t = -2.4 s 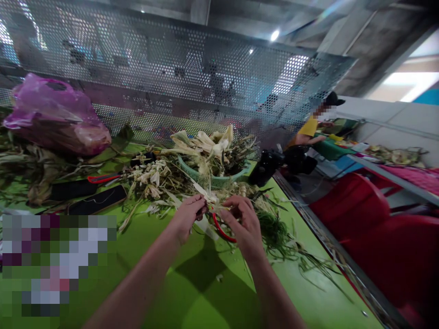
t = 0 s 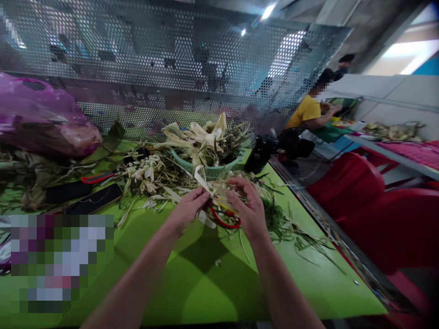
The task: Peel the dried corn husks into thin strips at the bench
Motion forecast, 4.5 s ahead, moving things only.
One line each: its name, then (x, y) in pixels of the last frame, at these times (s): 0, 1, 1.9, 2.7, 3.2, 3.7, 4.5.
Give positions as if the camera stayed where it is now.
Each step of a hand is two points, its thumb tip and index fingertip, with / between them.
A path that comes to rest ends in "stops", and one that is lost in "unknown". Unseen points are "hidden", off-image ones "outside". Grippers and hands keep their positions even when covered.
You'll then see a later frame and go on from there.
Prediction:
pale dried corn husk: (208, 189) (203, 186) (200, 194) (207, 192) (209, 195) (216, 196) (205, 189)
red and yellow handled scissors: (224, 216) (220, 210) (214, 211) (219, 214) (220, 214) (223, 218) (216, 215)
left hand: (214, 194)/(216, 198) (204, 187)/(206, 188) (205, 187)/(203, 196) (211, 192)/(213, 197) (213, 194)/(215, 196) (222, 207)/(226, 208) (210, 188)/(212, 189)
right hand: (229, 191)/(229, 185) (220, 198)/(221, 194) (211, 204)/(214, 211) (219, 196)/(220, 194) (224, 193)/(225, 195) (220, 196)/(222, 199) (209, 200)/(213, 203)

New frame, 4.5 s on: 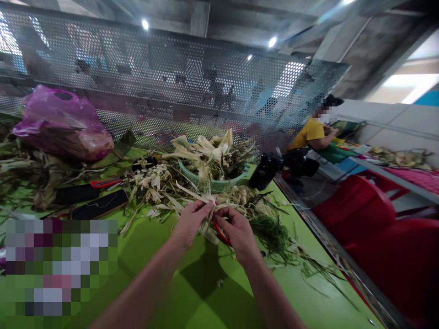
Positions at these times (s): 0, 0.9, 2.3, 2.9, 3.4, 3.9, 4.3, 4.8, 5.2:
pale dried corn husk: (211, 203) (210, 206) (212, 212) (203, 199) (206, 211) (208, 208) (213, 208) (202, 202) (215, 208)
red and yellow handled scissors: (221, 230) (220, 229) (225, 234) (214, 220) (217, 229) (221, 230) (223, 231) (213, 220) (223, 230)
left hand: (216, 203)/(217, 204) (213, 204)/(211, 209) (221, 221)/(220, 226) (203, 197)/(200, 202) (215, 219)/(213, 221) (214, 204)/(213, 209) (219, 213)/(221, 206) (207, 202)/(208, 201) (217, 215)/(219, 217)
right hand: (214, 214)/(218, 217) (214, 215)/(214, 214) (223, 210)/(224, 212) (210, 223)/(213, 228) (207, 227)/(204, 215) (222, 217)/(224, 218) (223, 213)/(227, 215) (208, 224)/(208, 224) (225, 212)/(224, 214)

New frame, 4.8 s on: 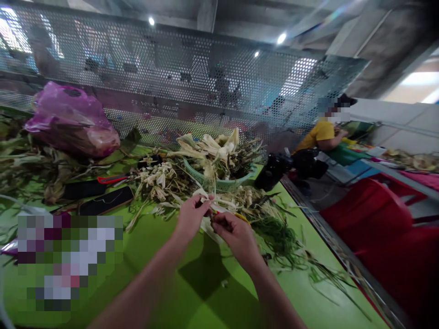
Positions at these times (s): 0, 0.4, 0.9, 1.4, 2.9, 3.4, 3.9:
pale dried corn husk: (208, 201) (221, 207) (215, 204) (212, 202) (220, 209) stops
red and yellow handled scissors: (219, 219) (229, 230) (228, 231) (225, 228) (229, 231) stops
left hand: (213, 201)/(214, 200) (223, 215)/(225, 217) (221, 206)/(221, 208) (217, 204)/(217, 202) (228, 219)/(228, 219) (218, 217)/(217, 220) (216, 219)/(217, 223)
right hand: (214, 224)/(213, 224) (231, 213)/(230, 214) (224, 215)/(232, 210) (225, 211)/(221, 209) (233, 209)/(228, 208) (225, 215)/(225, 214) (226, 217)/(224, 218)

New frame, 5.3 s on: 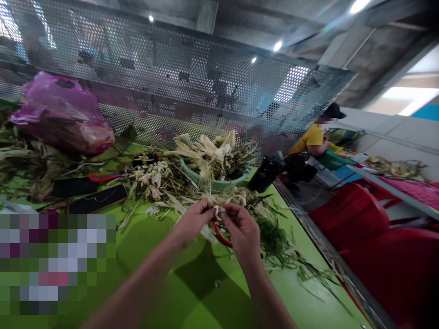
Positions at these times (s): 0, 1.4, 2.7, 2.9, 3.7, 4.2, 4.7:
red and yellow handled scissors: (222, 232) (221, 230) (219, 230) (219, 230) (223, 231) (227, 233) (230, 234)
left hand: (218, 210)/(217, 213) (217, 213)/(219, 213) (216, 213)/(216, 207) (216, 210)/(214, 205) (221, 217)/(221, 212) (226, 214)/(228, 214) (228, 215)/(226, 222)
right hand: (223, 213)/(223, 208) (221, 214)/(226, 209) (222, 215)/(223, 215) (223, 215)/(223, 217) (223, 219)/(223, 217) (231, 213)/(232, 208) (236, 209)/(234, 207)

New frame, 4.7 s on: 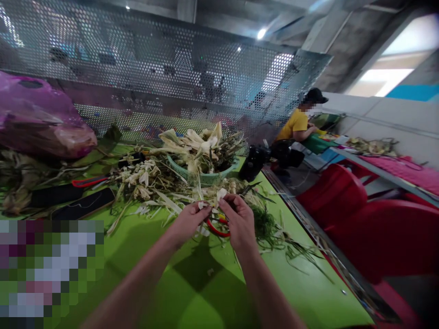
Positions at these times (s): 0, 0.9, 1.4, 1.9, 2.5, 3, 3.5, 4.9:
pale dried corn husk: (211, 203) (209, 202) (204, 204) (197, 205) (201, 202) (209, 209) (202, 200) (210, 202)
red and yellow handled scissors: (219, 225) (218, 225) (213, 221) (212, 219) (214, 219) (220, 224) hidden (219, 223)
left hand: (215, 207)/(214, 213) (214, 208)/(216, 213) (211, 215)/(211, 216) (208, 206)/(207, 212) (206, 198)/(205, 206) (216, 211)/(217, 216) (207, 201)/(205, 200) (212, 204)/(211, 207)
right hand: (222, 200)/(221, 198) (217, 202)/(219, 204) (209, 210)/(208, 204) (209, 212)/(206, 206) (218, 203)/(214, 203) (217, 202)/(218, 204) unknown

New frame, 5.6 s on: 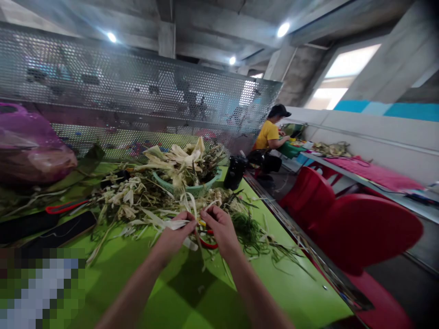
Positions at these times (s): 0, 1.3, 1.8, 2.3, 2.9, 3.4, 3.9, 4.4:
pale dried corn husk: (195, 219) hidden hidden (191, 210) (189, 214) stops

